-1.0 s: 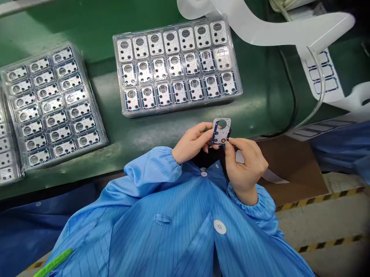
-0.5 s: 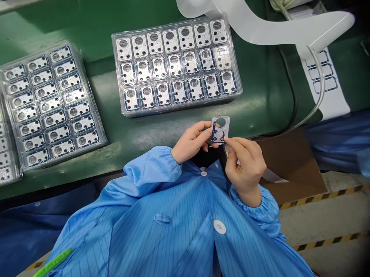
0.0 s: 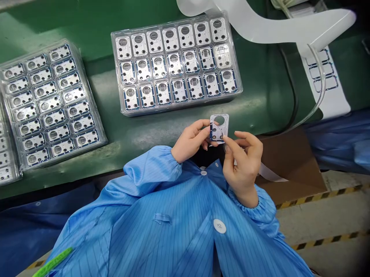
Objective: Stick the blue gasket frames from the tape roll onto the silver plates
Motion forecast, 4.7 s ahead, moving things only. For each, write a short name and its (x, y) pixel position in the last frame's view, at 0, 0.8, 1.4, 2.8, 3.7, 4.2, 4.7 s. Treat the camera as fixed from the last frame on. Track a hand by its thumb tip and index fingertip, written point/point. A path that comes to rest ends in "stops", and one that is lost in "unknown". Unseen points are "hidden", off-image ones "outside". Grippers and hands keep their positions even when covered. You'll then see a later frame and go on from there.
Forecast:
right hand: (231, 149)/(221, 137) (227, 150)/(224, 140) (229, 147)/(226, 138) (230, 147)/(226, 138) (230, 146)/(226, 140) (233, 143)/(233, 133) (235, 137)/(226, 140)

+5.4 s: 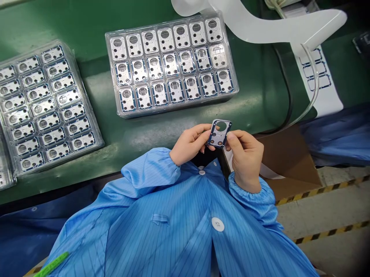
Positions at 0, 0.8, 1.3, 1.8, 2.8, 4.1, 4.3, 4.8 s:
silver plate with blue gasket: (219, 133) (221, 135) (223, 134) (215, 143) (199, 106) (221, 45) stops
white backing tape strip with gaskets: (317, 78) (317, 78) (317, 78) (317, 78) (317, 78) (302, 82) (307, 88) (352, 114)
left hand: (217, 131)/(223, 130) (217, 130)/(223, 132) (222, 138)/(223, 136) (220, 133)/(219, 141) (202, 94)/(204, 88) (250, 154)/(254, 148) (251, 165)/(248, 164) (282, 148)/(294, 130)
right hand: (228, 135)/(223, 140) (229, 131)/(225, 139) (231, 131)/(227, 139) (223, 139)/(224, 149) (235, 141)/(220, 136) (278, 114)/(276, 114) (272, 124)/(266, 125) (297, 148)/(295, 142)

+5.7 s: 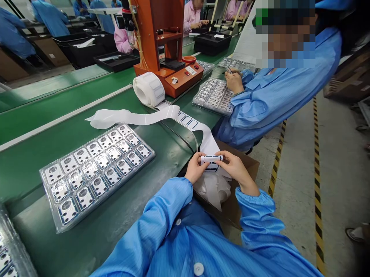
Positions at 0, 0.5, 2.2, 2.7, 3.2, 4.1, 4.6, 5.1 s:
silver plate: (53, 172) (53, 172) (53, 172) (53, 172) (53, 172) (60, 177) (30, 176) (144, 199)
blue gasket frame: (212, 159) (213, 157) (213, 167) (208, 176) (195, 179) (174, 183) (171, 183) (156, 191)
white backing tape strip with gaskets: (207, 138) (207, 137) (203, 143) (202, 137) (190, 130) stops
right hand: (214, 160)/(215, 157) (217, 156)/(218, 149) (225, 171)/(223, 173) (218, 180)/(212, 174) unknown

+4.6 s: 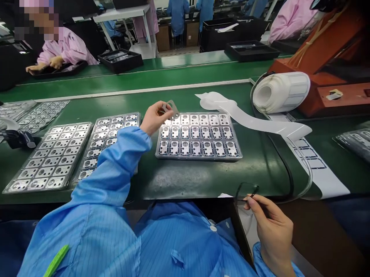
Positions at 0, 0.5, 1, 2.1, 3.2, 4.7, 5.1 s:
silver plate: (169, 110) (218, 182) (220, 184) (220, 183) (218, 180) stops
blue gasket frame: (247, 193) (228, 185) (221, 185) (221, 184) (218, 181) stops
left hand: (172, 115)/(170, 113) (219, 178)/(218, 181) (221, 181)/(222, 183) (220, 181)/(222, 183) (219, 178)/(220, 180) stops
right hand: (247, 200)/(250, 196) (230, 193)/(230, 192) (226, 195)/(225, 194) (228, 196)/(225, 194) (227, 201)/(222, 190) (224, 201)/(223, 184) (219, 201)/(226, 182)

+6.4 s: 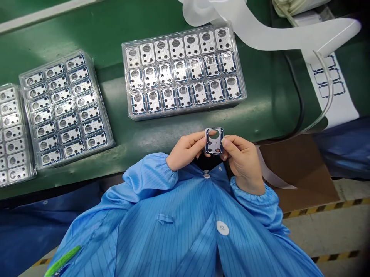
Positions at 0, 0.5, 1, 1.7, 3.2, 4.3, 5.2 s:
silver plate: (214, 141) (216, 144) (220, 141) (210, 150) (128, 54) (128, 50) (128, 50)
blue gasket frame: (214, 141) (216, 144) (220, 141) (210, 150) (128, 54) (128, 50) (128, 50)
white backing tape strip with gaskets: (331, 86) (331, 86) (331, 86) (331, 86) (331, 86) (331, 86) (335, 100)
left hand: (214, 138)/(221, 136) (216, 141)/(221, 139) (220, 148)/(219, 147) (215, 137)/(214, 146) (123, 39)/(126, 42) (237, 178)/(234, 176) (238, 179)/(235, 175)
right hand: (223, 140)/(220, 148) (224, 140)/(220, 144) (228, 138)/(224, 142) (217, 147)/(216, 153) (233, 153)/(220, 150) (259, 149)/(258, 150) unknown

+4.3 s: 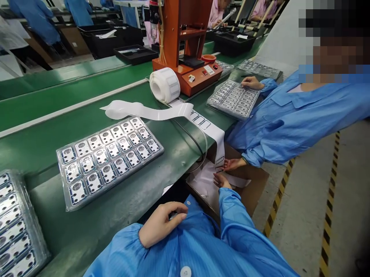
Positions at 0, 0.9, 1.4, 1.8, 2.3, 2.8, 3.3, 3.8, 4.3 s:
blue gasket frame: hidden hidden (210, 166) (217, 170) (218, 166) (218, 168) (216, 170) (226, 178) hidden
white backing tape strip with gaskets: (211, 131) (212, 134) (213, 136) (214, 140) (212, 139) (211, 141) (212, 141) (209, 135) (186, 140)
left hand: (187, 214)/(189, 212) (192, 213)/(194, 210) (198, 205)/(200, 203) (214, 176)/(213, 162) (216, 172)/(214, 165) (214, 173)/(214, 167) (214, 174)/(213, 168) (216, 195)/(213, 180) (132, 194)/(133, 183)

